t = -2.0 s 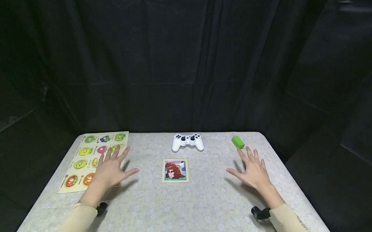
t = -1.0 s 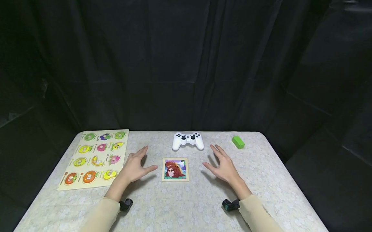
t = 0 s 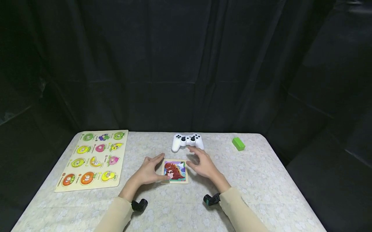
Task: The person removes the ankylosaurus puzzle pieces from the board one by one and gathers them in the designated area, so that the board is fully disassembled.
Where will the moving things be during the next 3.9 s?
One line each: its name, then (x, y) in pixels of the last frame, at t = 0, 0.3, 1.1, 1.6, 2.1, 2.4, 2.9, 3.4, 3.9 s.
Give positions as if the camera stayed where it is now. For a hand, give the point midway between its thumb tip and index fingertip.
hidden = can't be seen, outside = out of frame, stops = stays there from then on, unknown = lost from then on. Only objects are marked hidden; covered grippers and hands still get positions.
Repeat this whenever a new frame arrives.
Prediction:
right hand: (194, 153) (191, 154) (180, 159) (177, 161) (176, 161) stops

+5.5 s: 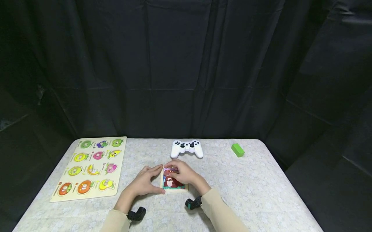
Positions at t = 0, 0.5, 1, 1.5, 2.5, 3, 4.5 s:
red and pink corner puzzle piece: (167, 171) (167, 171) (167, 171) (167, 170) (176, 165) (198, 166) (198, 171)
right hand: (174, 168) (175, 167) (176, 168) (176, 167) (185, 162) (206, 163) (206, 166)

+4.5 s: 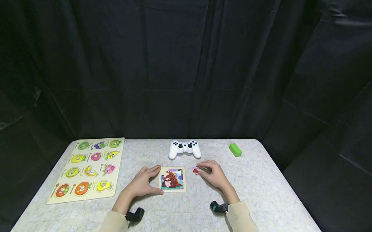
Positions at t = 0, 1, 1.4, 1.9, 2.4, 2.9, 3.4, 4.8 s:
right hand: (204, 166) (204, 166) (201, 161) (182, 163) (176, 170) stops

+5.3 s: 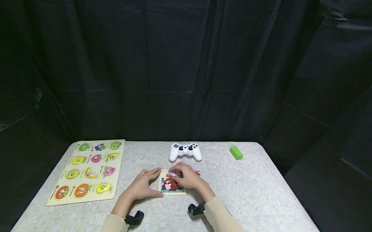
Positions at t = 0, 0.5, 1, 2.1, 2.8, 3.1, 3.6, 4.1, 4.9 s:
red and lilac edge puzzle piece: (172, 175) (171, 174) (171, 173) (185, 167) (212, 168) (212, 173) stops
right hand: (178, 171) (178, 170) (177, 170) (192, 165) (217, 165) (217, 170) stops

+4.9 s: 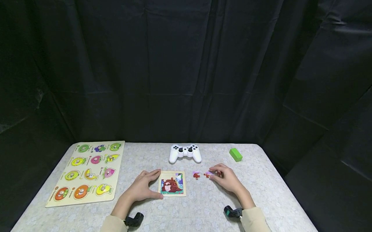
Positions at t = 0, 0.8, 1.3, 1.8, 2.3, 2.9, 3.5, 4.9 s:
right hand: (215, 170) (194, 168) (182, 174) (183, 176) (184, 173) (186, 173) (186, 173) (187, 171)

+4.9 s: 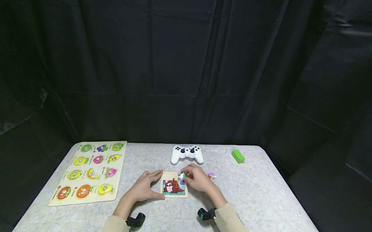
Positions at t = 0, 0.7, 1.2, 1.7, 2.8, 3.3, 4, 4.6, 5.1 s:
white and green corner puzzle piece: (182, 175) (184, 173) (202, 170) (223, 174) (225, 177) stops
right hand: (189, 172) (192, 170) (209, 166) (229, 170) (230, 173) (230, 172) (221, 167) (192, 166) (180, 170)

